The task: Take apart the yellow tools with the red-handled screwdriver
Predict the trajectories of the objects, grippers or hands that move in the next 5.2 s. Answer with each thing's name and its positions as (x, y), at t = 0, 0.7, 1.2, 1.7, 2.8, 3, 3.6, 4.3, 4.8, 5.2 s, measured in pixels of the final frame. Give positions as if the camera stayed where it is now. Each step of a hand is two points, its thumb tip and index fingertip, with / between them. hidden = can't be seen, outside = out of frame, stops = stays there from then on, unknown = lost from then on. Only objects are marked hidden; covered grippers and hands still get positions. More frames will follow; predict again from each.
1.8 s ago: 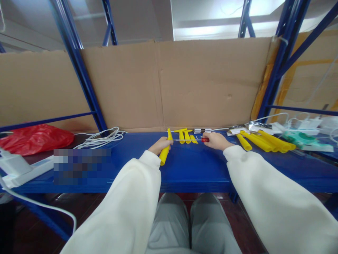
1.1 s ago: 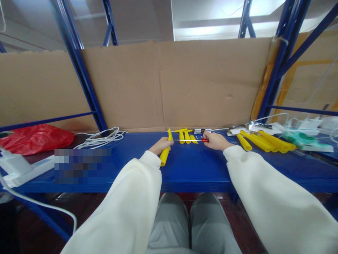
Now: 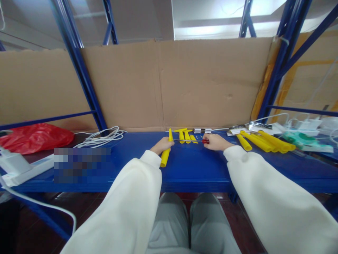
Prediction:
right hand: (206, 143)/(203, 141) (205, 143)/(205, 143) (206, 144)/(205, 144) (206, 144)/(206, 144) (207, 145)/(205, 146) (207, 145)/(206, 146) (206, 144)/(205, 145) (206, 144)/(205, 145) (208, 146)/(207, 147) (199, 147)/(196, 145)

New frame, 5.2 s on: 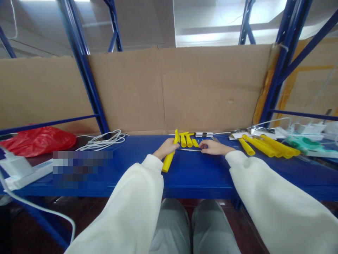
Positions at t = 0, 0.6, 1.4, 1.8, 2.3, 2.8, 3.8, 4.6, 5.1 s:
yellow plastic scraper tool: (172, 152) (174, 153) (172, 152) (173, 153) (173, 153) (173, 153) (165, 150) (166, 149) (168, 149)
red-handled screwdriver: (203, 150) (202, 152) (202, 152) (202, 152) (202, 152) (202, 152) (202, 152) (204, 144) (204, 143)
left hand: (177, 147)/(180, 146) (181, 147)/(184, 146) (178, 146)/(182, 145) (179, 147)/(182, 144) (180, 148)/(183, 147) (180, 148)/(183, 146) (169, 144)/(164, 137) (171, 144)/(169, 137) (174, 145)/(173, 136)
right hand: (201, 151)/(198, 149) (183, 139)/(182, 141) (193, 135)/(190, 136) (208, 143)/(207, 145) (204, 143)/(204, 145) (203, 142)/(203, 143) (200, 151)/(206, 152) (203, 146)/(207, 146) (203, 145)/(207, 145)

